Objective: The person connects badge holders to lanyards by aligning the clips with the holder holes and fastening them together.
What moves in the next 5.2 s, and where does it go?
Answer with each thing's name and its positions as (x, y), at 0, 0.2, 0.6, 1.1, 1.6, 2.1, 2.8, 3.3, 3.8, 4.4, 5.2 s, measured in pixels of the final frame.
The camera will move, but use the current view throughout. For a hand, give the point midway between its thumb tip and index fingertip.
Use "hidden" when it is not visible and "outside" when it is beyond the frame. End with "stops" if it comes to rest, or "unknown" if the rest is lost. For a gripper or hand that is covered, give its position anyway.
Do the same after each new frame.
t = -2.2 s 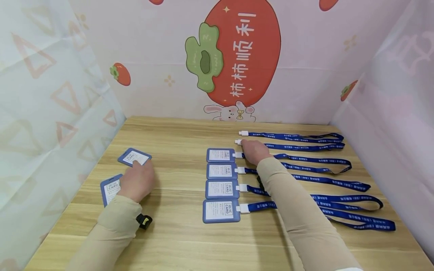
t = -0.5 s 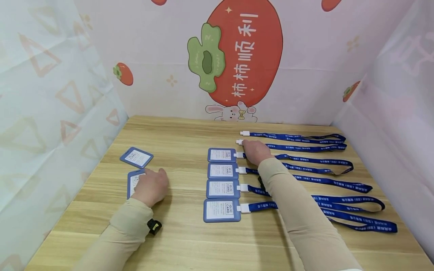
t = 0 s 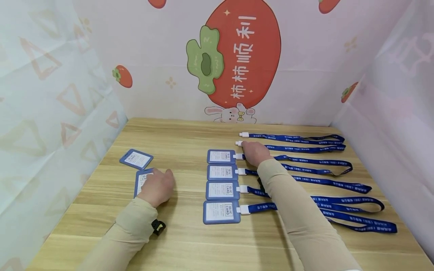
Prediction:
blue badge holder: (146, 183) (147, 182) (151, 179) (156, 176) (160, 172) (162, 168) (166, 163) (169, 161) (170, 160) (171, 159) (176, 155)
left hand: (163, 177) (164, 178) (169, 177) (172, 179) (176, 173) (178, 169) (181, 166) (183, 164) (178, 165) (175, 169) (181, 166)

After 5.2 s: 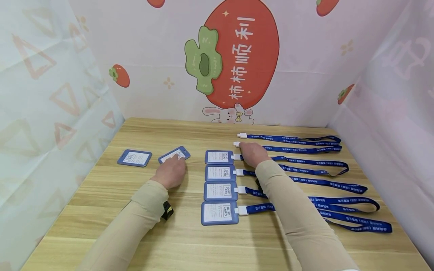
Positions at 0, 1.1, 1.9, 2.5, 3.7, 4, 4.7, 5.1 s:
blue badge holder: (174, 156) (177, 153) (179, 151) (181, 151) (187, 149) (189, 148) (192, 146) (194, 146)
left hand: (179, 167) (180, 165) (181, 162) (184, 163) (189, 159) (190, 157) (193, 154) (195, 154)

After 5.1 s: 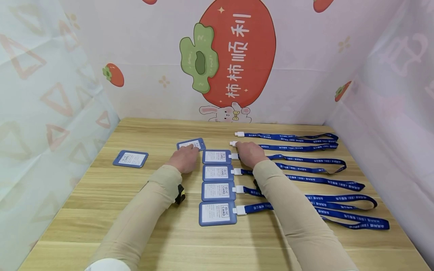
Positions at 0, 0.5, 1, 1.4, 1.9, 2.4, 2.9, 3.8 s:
blue badge holder: (191, 145) (193, 144) (196, 144) (198, 144) (200, 144) (203, 144) (206, 144) (209, 144)
right hand: (235, 150) (235, 150) (235, 150) (234, 150) (229, 148) (227, 149) stops

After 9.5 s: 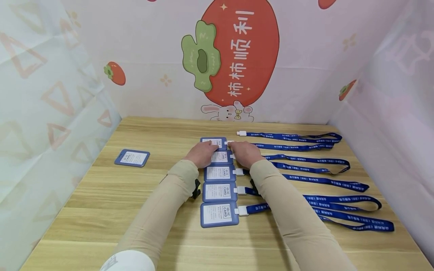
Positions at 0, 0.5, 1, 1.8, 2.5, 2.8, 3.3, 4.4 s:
right hand: (226, 147) (229, 147) (232, 146) (242, 138) (240, 140) (238, 140) (234, 140) (233, 140)

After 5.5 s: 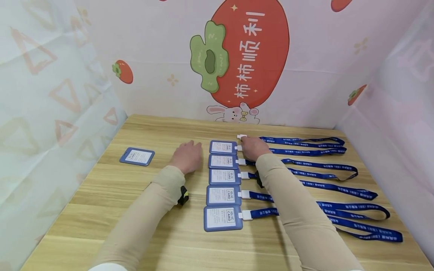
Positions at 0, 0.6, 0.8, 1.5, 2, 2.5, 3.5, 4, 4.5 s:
blue badge holder: (137, 157) (137, 157) (138, 156) (138, 157) (142, 156) (146, 154) (155, 152) (160, 150) (164, 149)
left hand: (195, 150) (163, 148) (159, 150) (159, 156) (162, 157) (164, 157) (169, 158) (171, 159) (175, 161)

